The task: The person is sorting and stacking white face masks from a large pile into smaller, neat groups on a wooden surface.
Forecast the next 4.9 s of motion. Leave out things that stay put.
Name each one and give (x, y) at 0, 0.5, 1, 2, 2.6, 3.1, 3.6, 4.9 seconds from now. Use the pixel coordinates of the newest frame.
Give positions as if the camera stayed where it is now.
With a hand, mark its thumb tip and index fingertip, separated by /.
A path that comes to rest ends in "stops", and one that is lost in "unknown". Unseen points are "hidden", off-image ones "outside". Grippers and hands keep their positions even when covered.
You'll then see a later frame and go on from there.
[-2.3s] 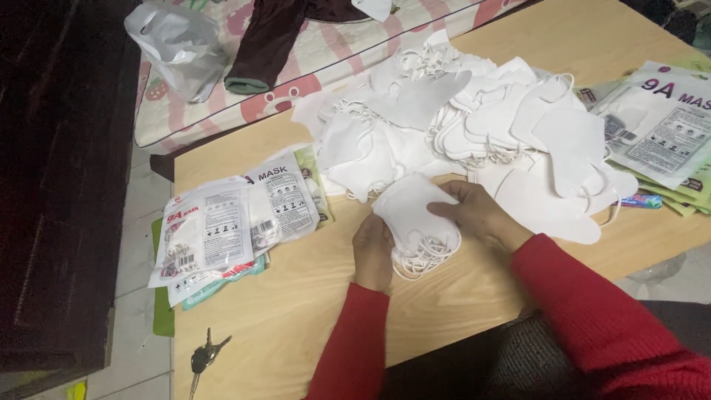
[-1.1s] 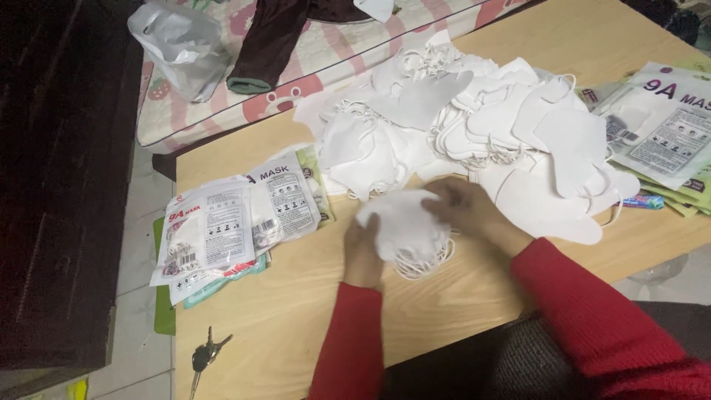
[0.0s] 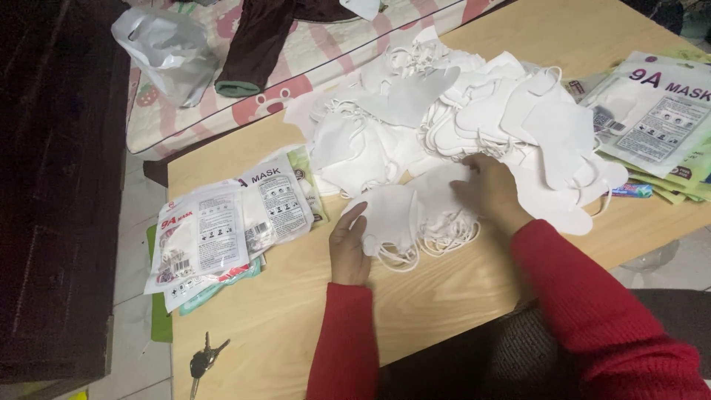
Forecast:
stack of white face masks: (444, 208) (447, 223) (447, 223) (447, 223) (448, 209) (455, 217) stops
right hand: (456, 188)/(466, 164) (465, 162)/(458, 155) (422, 194)/(419, 188) (446, 180)/(449, 166) (451, 195)/(456, 170) (454, 179)/(458, 170) (415, 204)/(418, 193) (446, 168)/(448, 162)

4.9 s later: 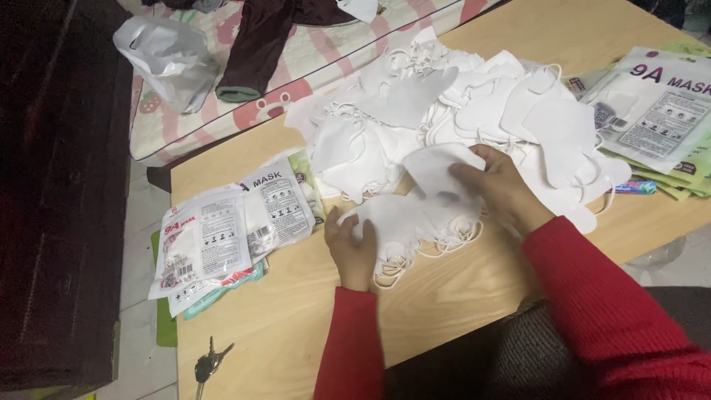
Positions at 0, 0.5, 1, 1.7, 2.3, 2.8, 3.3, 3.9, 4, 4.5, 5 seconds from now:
stack of white face masks: (451, 220) (451, 220) (444, 208) (444, 230) (444, 213) (437, 226) (440, 215) (440, 193) (443, 182) (420, 194) (411, 192)
left hand: (369, 223)/(360, 218) (379, 222)/(372, 211) (364, 226)/(367, 209) (362, 214)/(367, 208) (362, 220)/(356, 212) (355, 218)/(355, 209) (360, 219)/(362, 214) (354, 219)/(351, 217) (351, 218)/(343, 209) (355, 219)/(362, 211) (362, 220)/(340, 201)
right hand: (444, 169)/(446, 163) (401, 215)/(405, 203) (457, 199)/(466, 171) (437, 183)/(442, 172) (449, 202)/(454, 173) (465, 162)/(466, 155) (439, 188)/(441, 177) (460, 178)/(464, 167) (464, 172)/(468, 163) (441, 176)/(440, 168) (440, 181)/(440, 175)

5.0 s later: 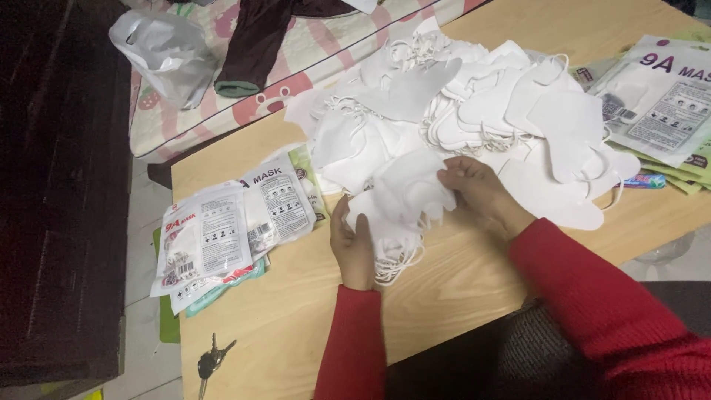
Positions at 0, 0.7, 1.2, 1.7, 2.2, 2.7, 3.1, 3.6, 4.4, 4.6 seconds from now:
stack of white face masks: (386, 233) (395, 228) (393, 210) (307, 224) (350, 212) (378, 212) (389, 222) (382, 220) stops
stack of white face masks: (413, 187) (400, 198) hidden hidden hidden hidden hidden hidden hidden hidden
stack of white face masks: hidden hidden (400, 246) (378, 232) (415, 207) (447, 196) (445, 198) (453, 193) (440, 201) (443, 215)
left hand: (363, 215)/(341, 197) (360, 215)/(366, 209) (360, 216)/(366, 207) (308, 235)/(312, 221) (321, 223)/(323, 208) (349, 219)/(348, 205) (367, 220)/(362, 210) (357, 204)/(353, 204) (362, 218)/(326, 202) (358, 218)/(327, 204)
right hand: (443, 176)/(443, 169) (430, 186)/(430, 180) (425, 186)/(426, 182) (382, 249)/(374, 224) (428, 234)/(410, 230) (455, 208)/(449, 189) (457, 194)/(453, 186) (395, 232)/(389, 224) (449, 203)/(444, 196) (449, 189)/(448, 185)

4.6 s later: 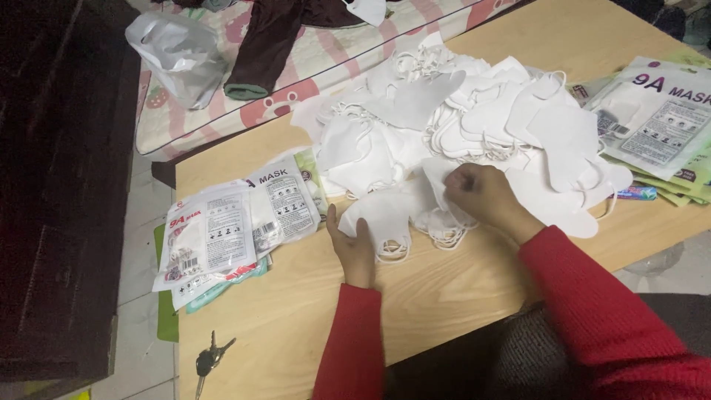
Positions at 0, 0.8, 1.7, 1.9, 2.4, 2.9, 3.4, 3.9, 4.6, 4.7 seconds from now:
stack of white face masks: (380, 220) (363, 216) (374, 221) (382, 218) (368, 217) (382, 219) (365, 213) (370, 219) stops
stack of white face masks: (444, 217) (431, 200) (446, 197) (446, 197) (434, 199) (452, 196) (437, 196) stops
left hand: (361, 217)/(330, 203) (351, 213)/(332, 207) (364, 210)/(350, 206) (390, 214)/(369, 202) (355, 213)/(335, 207) (379, 207)/(359, 200) (352, 210)/(331, 206) (354, 213)/(335, 207) (363, 214)/(337, 203) (363, 214)/(337, 203)
right hand: (451, 191)/(450, 188) (432, 219)/(431, 205) (419, 202)/(422, 190) (396, 235)/(391, 221) (434, 222)/(428, 207) (401, 224)/(397, 212) (417, 235)/(413, 209) (425, 190)/(419, 181) (439, 220)/(435, 205) (443, 216)/(438, 204)

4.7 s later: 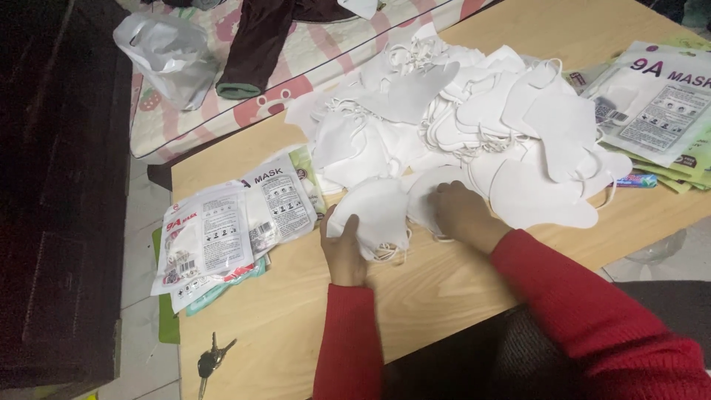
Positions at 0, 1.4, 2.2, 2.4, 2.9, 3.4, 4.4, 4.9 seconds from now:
stack of white face masks: (371, 216) (374, 221) (366, 220) (367, 227) (382, 226) (375, 230) (371, 229) (379, 227)
left hand: (358, 213)/(332, 202) (359, 216)/(326, 196) (335, 216)/(330, 216) (334, 223)/(331, 221) (360, 217)/(358, 214) (367, 219)/(344, 201) (365, 215)/(370, 214) (353, 217)/(347, 209)
right hand: (439, 212)/(434, 200) (441, 193)/(439, 187) (415, 212)/(412, 197) (416, 224)/(417, 209) (429, 181)/(427, 178) (399, 220)/(396, 216) (394, 234)/(391, 221) (435, 211)/(436, 204)

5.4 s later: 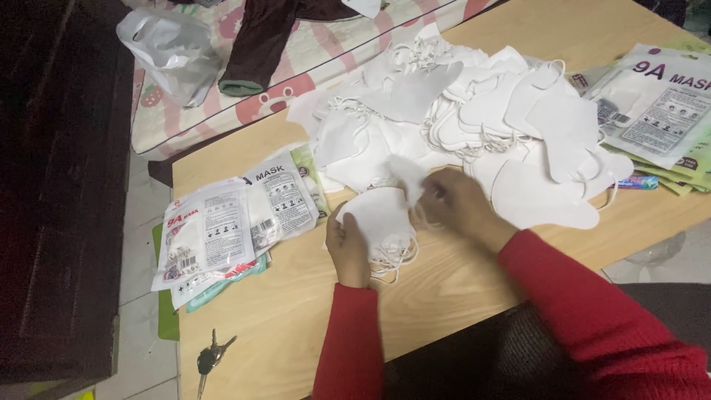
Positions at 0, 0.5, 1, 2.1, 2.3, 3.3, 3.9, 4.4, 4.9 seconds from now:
stack of white face masks: (378, 226) (336, 215) (327, 210) (347, 211) (355, 209) (372, 217) (377, 218) (393, 229) (369, 224)
stack of white face masks: hidden (398, 228) (455, 226) (522, 215) (522, 215) (427, 209) (431, 197) (430, 214) (430, 214)
left hand: (350, 214)/(347, 202) (310, 217)/(299, 211) (317, 222)/(307, 201) (347, 218)/(338, 195) (343, 205)/(337, 191) (346, 212)/(341, 199) (346, 204)/(347, 197) (380, 216)/(371, 208) (359, 213)/(353, 208)
right hand: (426, 198)/(425, 185) (379, 262)/(369, 238) (374, 249)/(355, 239) (402, 251)/(385, 254) (408, 215)/(397, 208) (422, 198)/(430, 173) (462, 156)/(460, 152) (421, 184)/(422, 177) (384, 177)/(384, 137)

